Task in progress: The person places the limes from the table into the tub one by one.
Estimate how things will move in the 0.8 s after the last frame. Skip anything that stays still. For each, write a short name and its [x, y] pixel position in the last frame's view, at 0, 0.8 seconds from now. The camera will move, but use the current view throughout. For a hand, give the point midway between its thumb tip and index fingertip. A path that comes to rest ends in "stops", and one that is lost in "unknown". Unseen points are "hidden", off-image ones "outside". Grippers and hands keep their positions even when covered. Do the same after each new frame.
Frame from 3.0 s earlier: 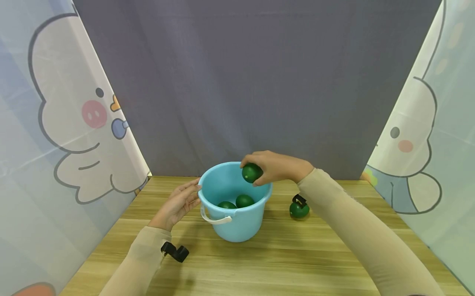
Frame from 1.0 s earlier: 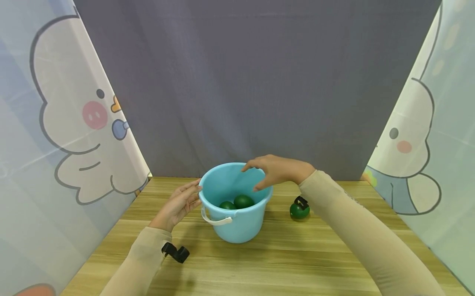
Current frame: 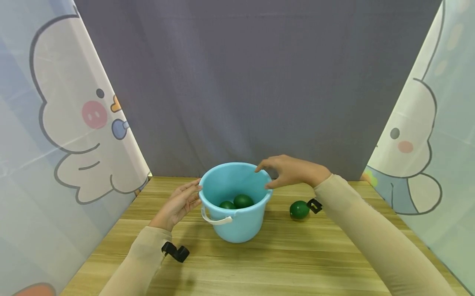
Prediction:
right hand: [261, 183] [274, 183]

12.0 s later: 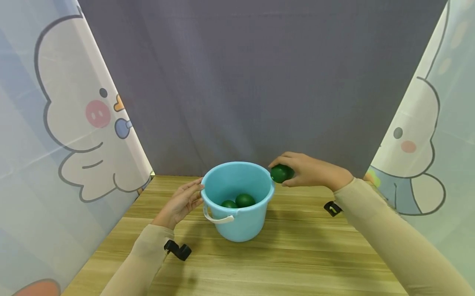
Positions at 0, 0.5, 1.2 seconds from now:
green lime: [281, 173] [274, 173] [264, 172]
right hand: [278, 179] [270, 179] [259, 177]

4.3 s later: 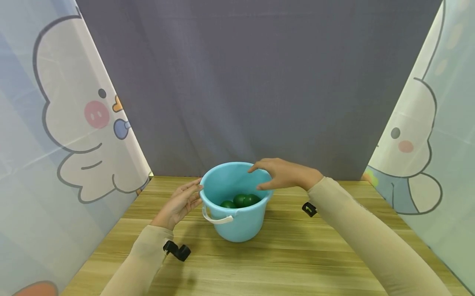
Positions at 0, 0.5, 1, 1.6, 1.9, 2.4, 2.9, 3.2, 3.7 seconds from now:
right hand: [253, 183] [263, 182] [272, 184] [282, 186] [287, 188] [291, 192] [296, 198] [300, 199] [303, 203]

